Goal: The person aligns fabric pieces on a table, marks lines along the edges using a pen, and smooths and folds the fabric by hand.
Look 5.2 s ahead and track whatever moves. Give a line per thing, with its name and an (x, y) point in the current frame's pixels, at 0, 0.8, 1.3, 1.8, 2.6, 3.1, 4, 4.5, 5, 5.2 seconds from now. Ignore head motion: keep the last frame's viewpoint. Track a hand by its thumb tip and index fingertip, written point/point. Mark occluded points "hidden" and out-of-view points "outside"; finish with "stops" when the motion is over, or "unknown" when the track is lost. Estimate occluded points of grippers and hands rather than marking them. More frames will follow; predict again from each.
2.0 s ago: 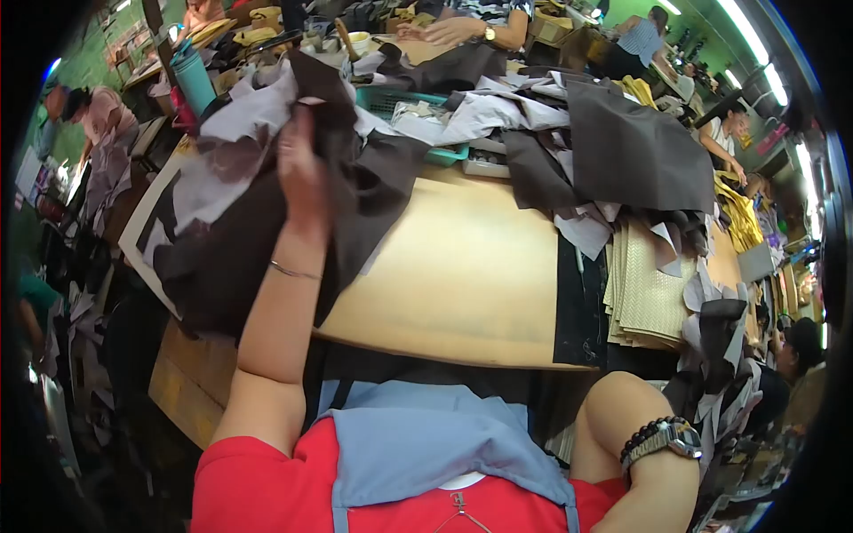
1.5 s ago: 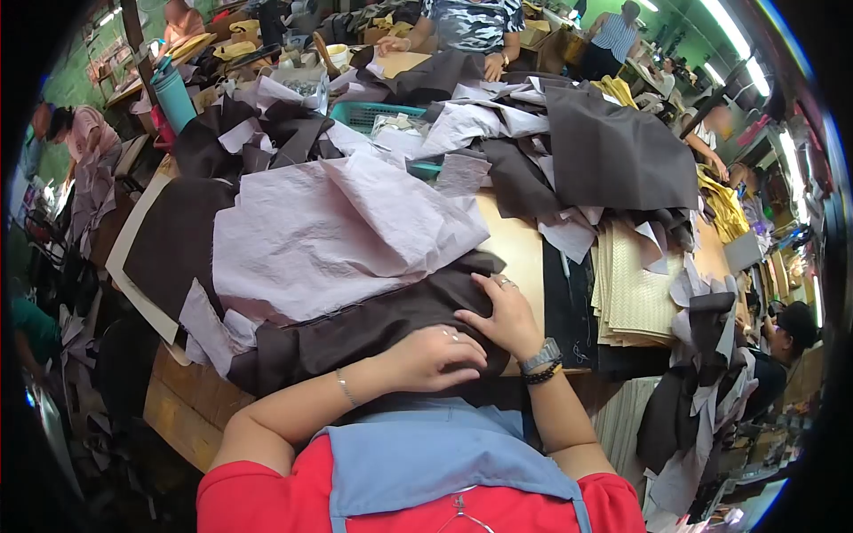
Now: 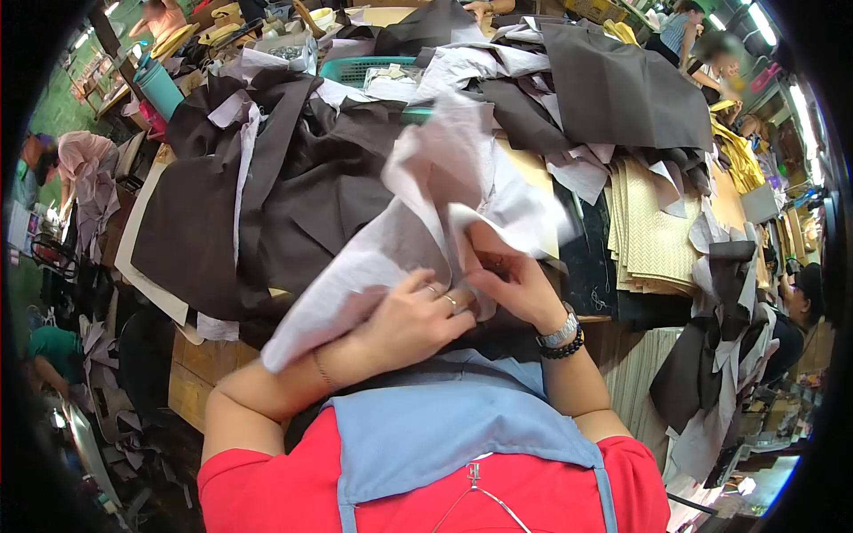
light grey and dark brown sewn fabric piece: (426, 233) (439, 262) (465, 278) (470, 274) (420, 214) (433, 201) (396, 243) (441, 256) stops
left hand: (456, 326)/(460, 316) (329, 191)/(337, 197) (383, 240)/(376, 232) (391, 265)/(387, 258) (417, 169)/(429, 142) (381, 172)/(399, 160) (355, 157)/(356, 149) (442, 191)/(439, 181) (449, 257)/(441, 216) (450, 260)/(440, 222)
right hand: (467, 279)/(462, 258) (518, 283)/(520, 262) (568, 257)/(566, 241) (617, 199)/(639, 170) (414, 160)/(406, 133) (473, 163)/(461, 136) (438, 199)/(435, 210) (459, 264)/(467, 238) (459, 278)/(471, 269) (466, 277)/(473, 261)

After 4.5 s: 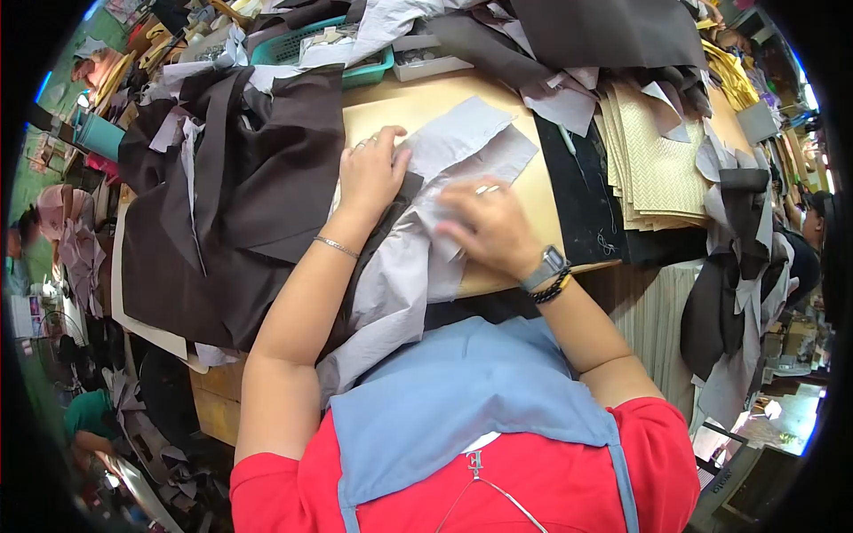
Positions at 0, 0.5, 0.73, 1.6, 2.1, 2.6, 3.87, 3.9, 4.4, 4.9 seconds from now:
grey-green pen-like pointed tool: (566, 140) (566, 140) (566, 140) (566, 140) (566, 140) (566, 140) (566, 140) (547, 139) (483, 177) (463, 183)
left hand: (408, 152)/(402, 141) (429, 226)/(412, 181) (431, 228)/(411, 188) (426, 215)/(403, 175) (432, 221)/(405, 167) (434, 236)/(402, 165) (430, 248)/(411, 164) (430, 248)/(411, 164) (421, 231)/(414, 177) (422, 250)/(408, 182)
right hand: (440, 234)/(444, 201) (444, 248)/(456, 235) (451, 247)/(456, 226) (451, 224)/(461, 181) (463, 230)/(467, 182) (472, 189)/(484, 164) (559, 166)/(562, 163) (549, 167)/(550, 164) (452, 193)/(460, 187) (434, 202)/(437, 195)

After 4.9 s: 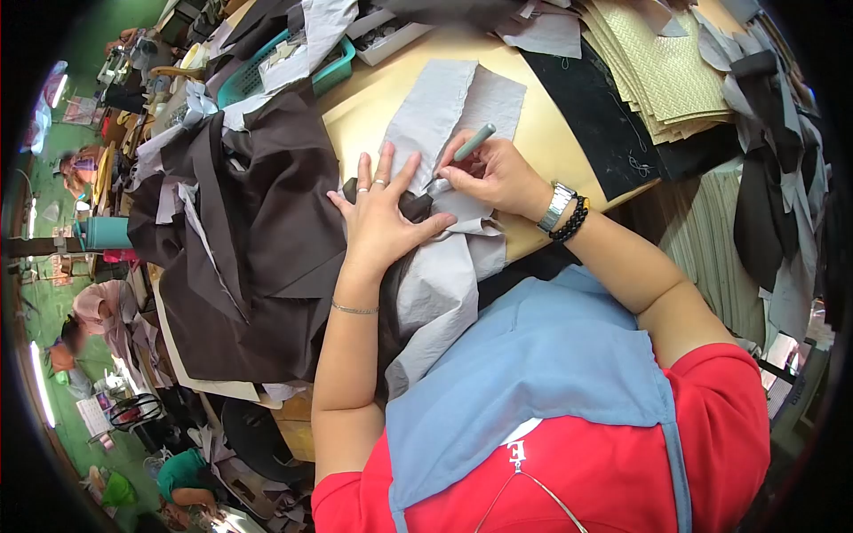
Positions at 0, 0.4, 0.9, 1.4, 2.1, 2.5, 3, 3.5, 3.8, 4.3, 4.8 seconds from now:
grey-green pen-like pointed tool: (468, 147) (460, 175) (465, 159) (463, 161) (459, 155) (457, 151) (462, 160) (459, 177) (487, 137) (462, 164) (465, 165)
left hand: (452, 227)/(414, 163) (438, 210)/(414, 162) unknown
right hand: (445, 175)/(446, 168) (448, 201)/(445, 194) (450, 181)/(449, 176) (449, 182)/(448, 174) (444, 175)/(445, 168) (443, 171)/(445, 163) (447, 175)/(448, 169) (450, 184)/(450, 175) (466, 151)/(469, 143) (452, 181)/(453, 171) (451, 183)/(454, 174)

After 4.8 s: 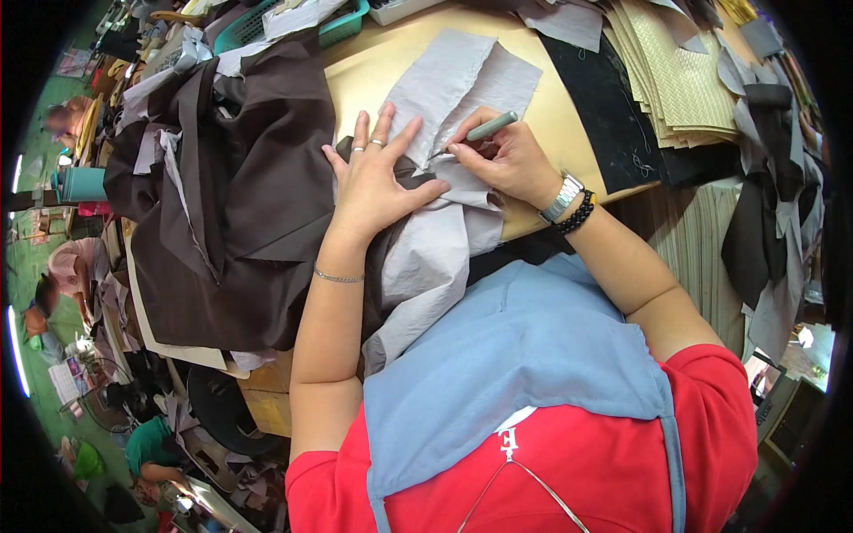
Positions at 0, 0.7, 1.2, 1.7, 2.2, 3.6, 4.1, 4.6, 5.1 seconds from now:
light grey and dark brown sewn fabric piece: (429, 179) (435, 187) (438, 190) (436, 191) (427, 189) (427, 192) (432, 192) (431, 195) (432, 204)
grey-green pen-like pointed tool: (482, 131) (484, 132) (481, 142) (481, 142) (468, 176) (466, 177) (470, 173) (472, 169) (471, 181)
left hand: (441, 194)/(418, 125) (421, 164)/(407, 162) (420, 162)/(407, 162) (417, 159)/(407, 159) (417, 152)/(411, 161) (426, 169)/(408, 172) (421, 162)/(405, 167) (421, 173)/(407, 169) (424, 191)/(411, 176)
right hand: (454, 152)/(458, 143) (455, 154)/(459, 148) (455, 161)/(454, 154) (457, 160)/(459, 152) (447, 164)/(442, 157) (444, 171)/(450, 170) (443, 167)/(450, 167) (442, 165)/(450, 160) (445, 175)/(441, 170)

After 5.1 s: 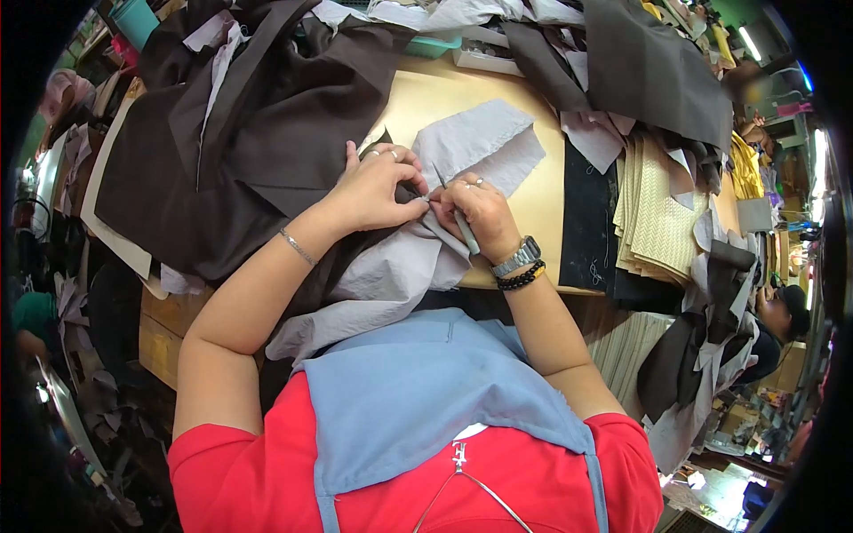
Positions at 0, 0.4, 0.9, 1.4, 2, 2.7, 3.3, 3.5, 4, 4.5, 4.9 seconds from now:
light grey and dark brown sewn fabric piece: (420, 227) (422, 224) (422, 226) (422, 240) (426, 238) (425, 220) (419, 215) (421, 217) (426, 217) (436, 218) (431, 224)
grey-green pen-like pointed tool: (462, 224) (461, 229) (463, 230) (464, 236) (475, 233) (496, 243) (485, 219) (484, 214) (490, 209) (489, 215) (484, 224)
left hand: (419, 213)/(414, 196) (428, 196)/(413, 193) (423, 203)/(409, 198) (426, 227)/(428, 183) (426, 227)/(417, 191) (431, 190)/(422, 181) (421, 208)/(419, 158) (416, 208)/(411, 164) (422, 211)/(406, 165) (435, 218)/(430, 213) (438, 212)/(425, 211)
right hand: (443, 209)/(445, 203) (444, 213)/(454, 215) (440, 211)/(450, 213) (446, 229)/(450, 223) (446, 215)/(456, 211) (462, 215)/(471, 227) (442, 207)/(469, 210) (443, 205)/(470, 210) (446, 199)/(472, 203) (446, 202)/(473, 207) (441, 208)/(467, 216)

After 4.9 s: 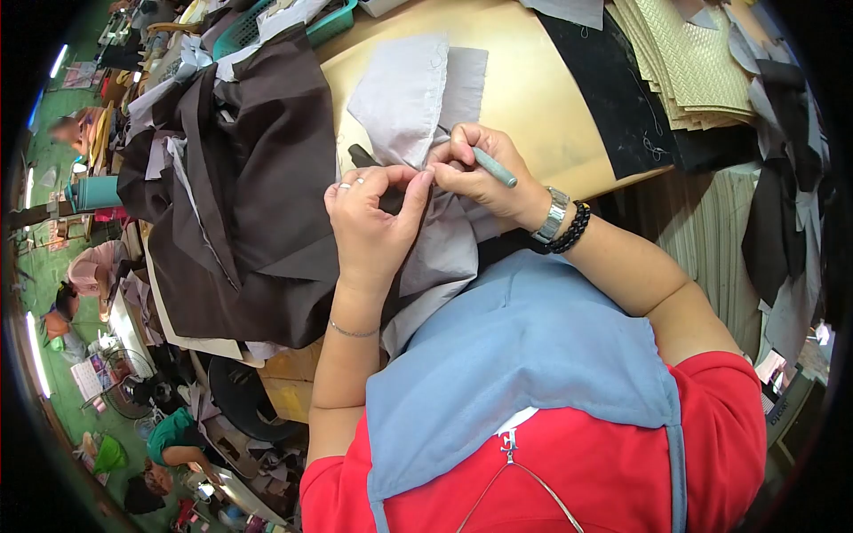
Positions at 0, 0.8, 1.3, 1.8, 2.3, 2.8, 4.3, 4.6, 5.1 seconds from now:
light grey and dark brown sewn fabric piece: (429, 193) (426, 197) (426, 199) (430, 207) (429, 208) (435, 212) (431, 214) (433, 209) (451, 188)
grey-green pen-like pointed tool: (486, 161) (473, 167) (474, 166) (470, 165) (478, 163) (474, 186) (476, 171) (482, 175) (560, 102)
left hand: (429, 178)/(415, 184) (413, 179)/(404, 176) (408, 177)/(404, 179) (416, 183)/(407, 184) (416, 188)/(409, 183) (419, 187)/(408, 190) (418, 189)/(415, 193) (423, 193)/(412, 186) (447, 201)/(408, 143)
right hand: (431, 171)/(465, 163) (422, 176)/(454, 171) (426, 177)/(455, 168) (426, 182)/(455, 168) (433, 182)/(462, 169) (429, 190)/(457, 183) (434, 191)/(463, 171) (439, 185)/(469, 172) (529, 99)/(535, 59)

